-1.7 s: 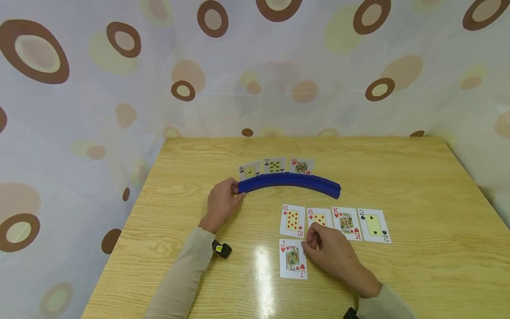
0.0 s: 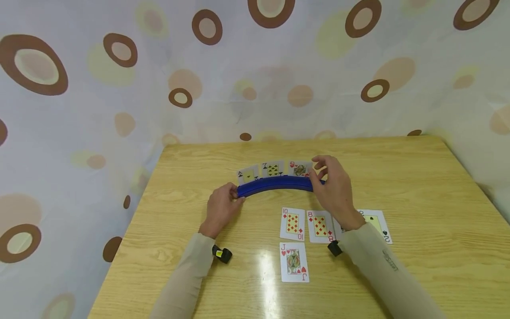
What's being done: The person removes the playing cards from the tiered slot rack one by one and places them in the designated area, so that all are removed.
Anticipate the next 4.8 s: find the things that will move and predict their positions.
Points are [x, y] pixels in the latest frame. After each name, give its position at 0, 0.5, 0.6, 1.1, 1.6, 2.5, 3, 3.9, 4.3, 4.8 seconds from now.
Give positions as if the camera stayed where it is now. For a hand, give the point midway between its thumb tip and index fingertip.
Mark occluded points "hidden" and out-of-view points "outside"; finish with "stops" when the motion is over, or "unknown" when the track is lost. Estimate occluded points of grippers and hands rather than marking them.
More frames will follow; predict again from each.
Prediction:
queen of hearts playing card: [300, 170] [299, 170] [299, 170] [299, 171] [300, 171] [313, 187] [322, 208] [328, 251] [326, 258] [324, 261]
right hand: [314, 166] [314, 167] [314, 167] [314, 168] [315, 168] [332, 182] [340, 198] [338, 232] [337, 238] [334, 240]

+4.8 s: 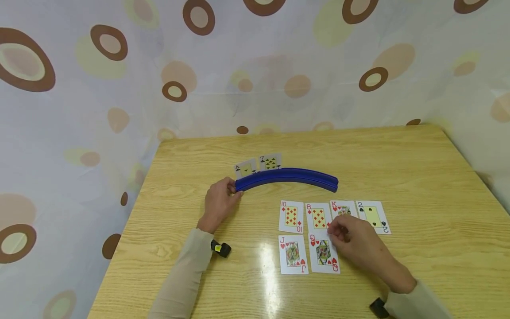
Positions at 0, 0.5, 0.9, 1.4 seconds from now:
right hand: [332, 233] [322, 220] [314, 195] [293, 161]

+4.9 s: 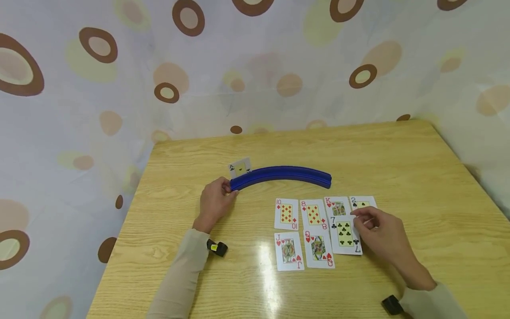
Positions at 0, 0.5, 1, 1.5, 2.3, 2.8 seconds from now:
seven of clubs playing card: [346, 235] [348, 242] [340, 248] stops
right hand: [356, 215] [359, 223] [359, 224] [339, 222] [294, 189] [271, 163]

